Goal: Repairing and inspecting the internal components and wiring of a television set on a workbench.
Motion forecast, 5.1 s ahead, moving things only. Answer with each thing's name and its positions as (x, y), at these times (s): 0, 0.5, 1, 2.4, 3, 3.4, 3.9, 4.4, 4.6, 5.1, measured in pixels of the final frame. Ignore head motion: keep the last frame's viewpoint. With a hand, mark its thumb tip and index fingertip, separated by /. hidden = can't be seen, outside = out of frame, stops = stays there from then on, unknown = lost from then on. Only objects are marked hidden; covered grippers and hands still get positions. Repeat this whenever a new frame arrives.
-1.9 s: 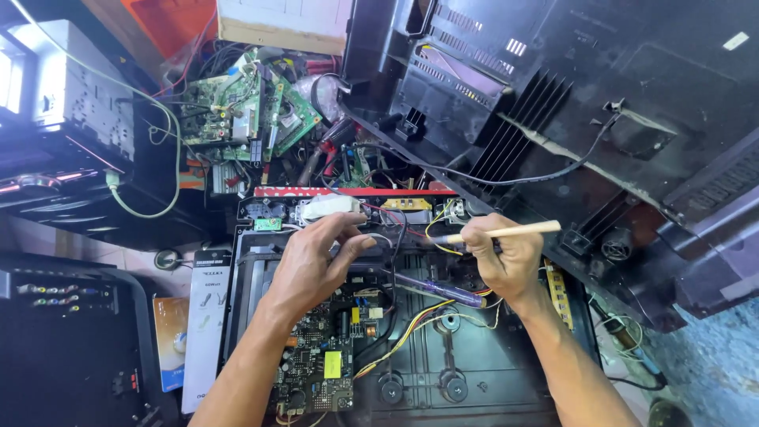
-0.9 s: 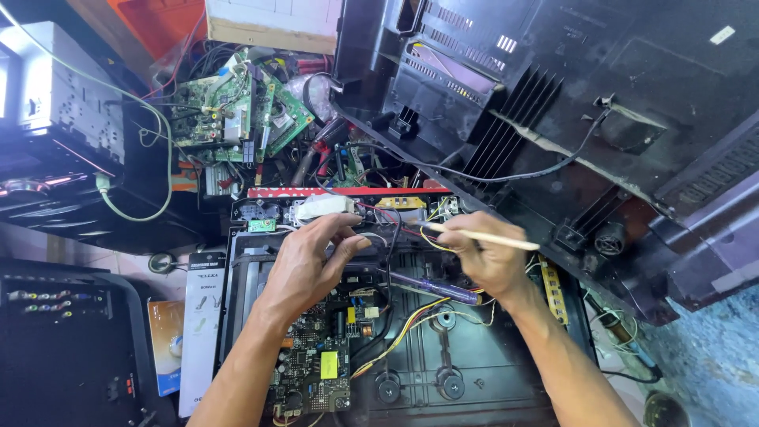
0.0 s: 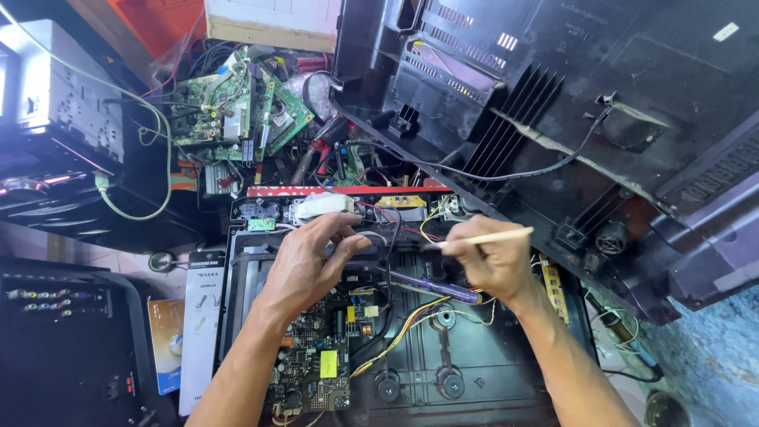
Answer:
small wooden-handled brush: (477, 240) (484, 233) (469, 234) (468, 228) (476, 226) (478, 228) (495, 224) (470, 229) (484, 228) (495, 220)
right hand: (442, 239)/(444, 250) (457, 229)/(458, 245) (437, 231)/(439, 240) (440, 224)/(436, 238) (441, 222)/(438, 231) (446, 222)/(441, 226) (467, 217)/(459, 232) (447, 224)/(447, 237) (457, 220)/(449, 230) (472, 215)/(464, 229)

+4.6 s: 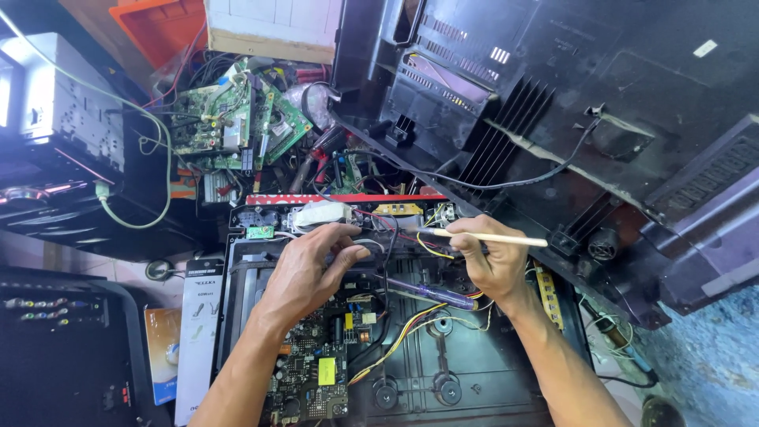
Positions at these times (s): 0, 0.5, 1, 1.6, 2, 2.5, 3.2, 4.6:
small wooden-handled brush: (479, 236) (490, 228) (492, 221) (482, 221) (457, 249) (468, 239) (434, 234) (408, 280)
left hand: (362, 250)/(361, 233) (363, 250)/(361, 232) (364, 251)/(362, 234) (363, 252)/(363, 235) (363, 251)/(362, 234) (390, 267)/(391, 243) (432, 266)/(423, 266) (432, 276)/(434, 273)
right hand: (453, 228)/(445, 238) (468, 224)/(460, 237) (466, 215)/(463, 227) (456, 215)/(451, 224) (432, 247)/(445, 257) (437, 246)/(444, 247) (489, 233)/(439, 232) (453, 214)/(446, 217)

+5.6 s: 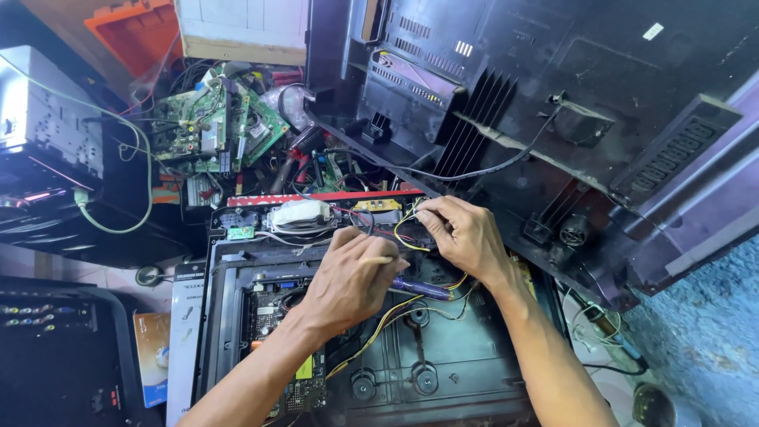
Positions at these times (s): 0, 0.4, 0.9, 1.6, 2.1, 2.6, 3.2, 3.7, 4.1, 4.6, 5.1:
small wooden-handled brush: (384, 260) (371, 237) (372, 256) (392, 262) (393, 267) (404, 288) (420, 301) (418, 306) (415, 301) (410, 278) (406, 286)
left hand: (403, 263)/(395, 262) (389, 250)/(379, 254) (395, 254)/(388, 253) (415, 266)/(409, 262) (418, 266)/(415, 257) (425, 285)/(422, 283) (433, 290)/(435, 285) (436, 302)/(448, 291) (435, 294)/(444, 287) (428, 279)/(435, 274) (422, 277)/(417, 274)

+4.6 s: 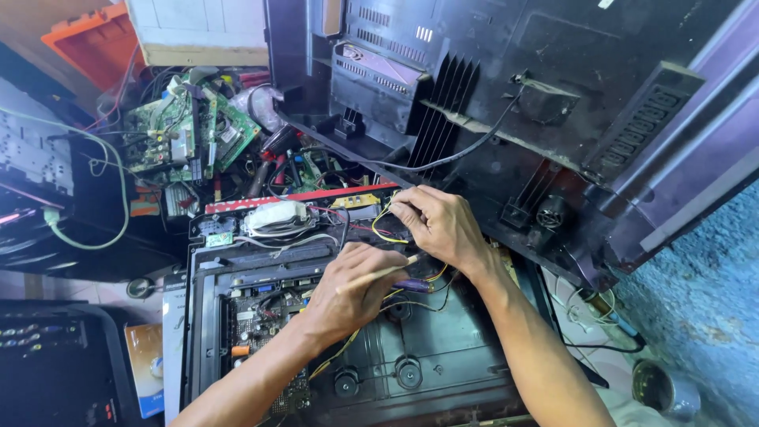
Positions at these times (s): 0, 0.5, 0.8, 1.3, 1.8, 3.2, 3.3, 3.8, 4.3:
small wooden-handled brush: (382, 273) (378, 281) (387, 290) (378, 286) (372, 280) (289, 219) (286, 229) (358, 267) (342, 236)
left hand: (400, 272)/(407, 267) (394, 271)/(389, 268) (402, 282)/(408, 273) (398, 273)/(397, 267) (391, 268)/(389, 263) (304, 228)/(298, 239) (305, 232)/(297, 239) (355, 259)/(346, 261) (355, 246)/(338, 247)
right hand: (392, 203)/(391, 203) (392, 201)/(391, 203) (394, 197)/(389, 201) (394, 196)/(391, 200) (394, 194)/(389, 196) (366, 229)/(359, 219) (364, 228)/(358, 219) (369, 228)/(365, 220) (371, 229)/(370, 220)

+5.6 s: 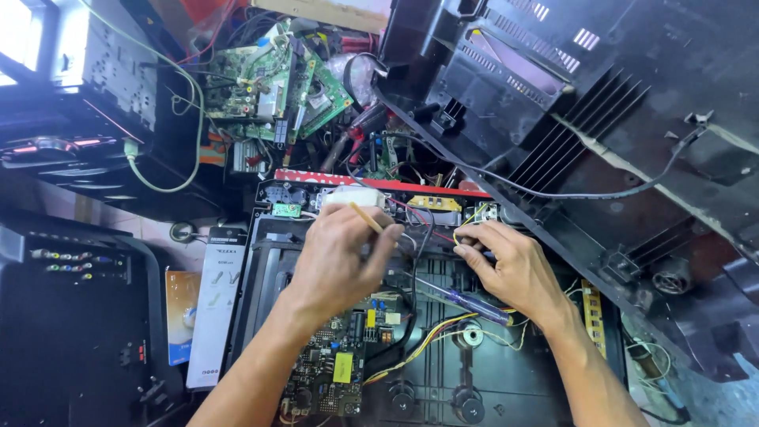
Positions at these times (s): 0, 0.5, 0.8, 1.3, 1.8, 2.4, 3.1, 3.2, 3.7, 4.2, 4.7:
small wooden-handled brush: (372, 223) (444, 301) (447, 293) (359, 263) (341, 233) (377, 211) (354, 198) (367, 201) (378, 220) (356, 206) (334, 193)
left hand: (400, 231)/(397, 245) (443, 284)/(435, 289) (451, 285)/(434, 286) (411, 248)/(405, 243) (382, 217)/(377, 233) (394, 209)/(376, 232) (359, 201)/(355, 214) (383, 216)/(377, 234) (405, 221)/(393, 224) (370, 204)/(363, 212) (361, 199)/(357, 212)
right hand: (460, 244)/(455, 236) (460, 249)/(461, 236) (463, 244)/(460, 235) (466, 242)/(459, 234) (476, 242)/(459, 229) (464, 243)/(456, 232) (462, 241)/(455, 236) (461, 242)/(455, 237) (460, 244)/(454, 238) (463, 241)/(456, 235) (469, 238)/(459, 234)

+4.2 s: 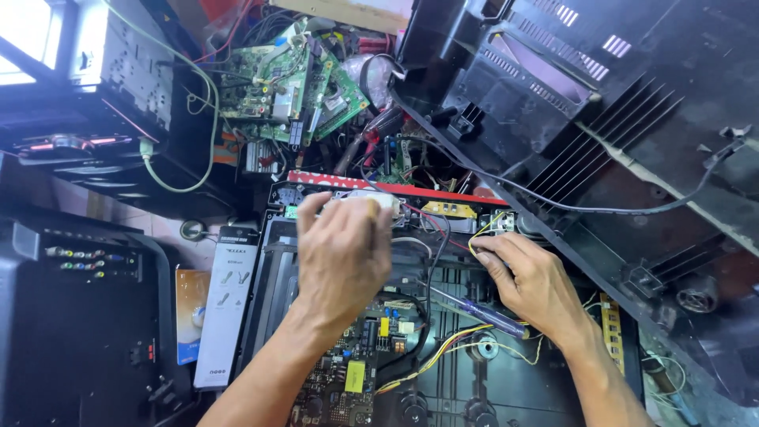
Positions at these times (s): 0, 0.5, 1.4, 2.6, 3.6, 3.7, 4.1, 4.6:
small wooden-handled brush: (372, 215) (351, 201) (347, 191) (404, 280) (334, 216) (336, 224) (338, 217) (282, 203)
left hand: (387, 214)/(379, 221) (379, 209)/(373, 221) (368, 201)/(356, 212) (405, 282)/(396, 280) (353, 223)/(339, 232) (358, 232)/(346, 240) (361, 231)/(354, 247) (303, 207)/(298, 231)

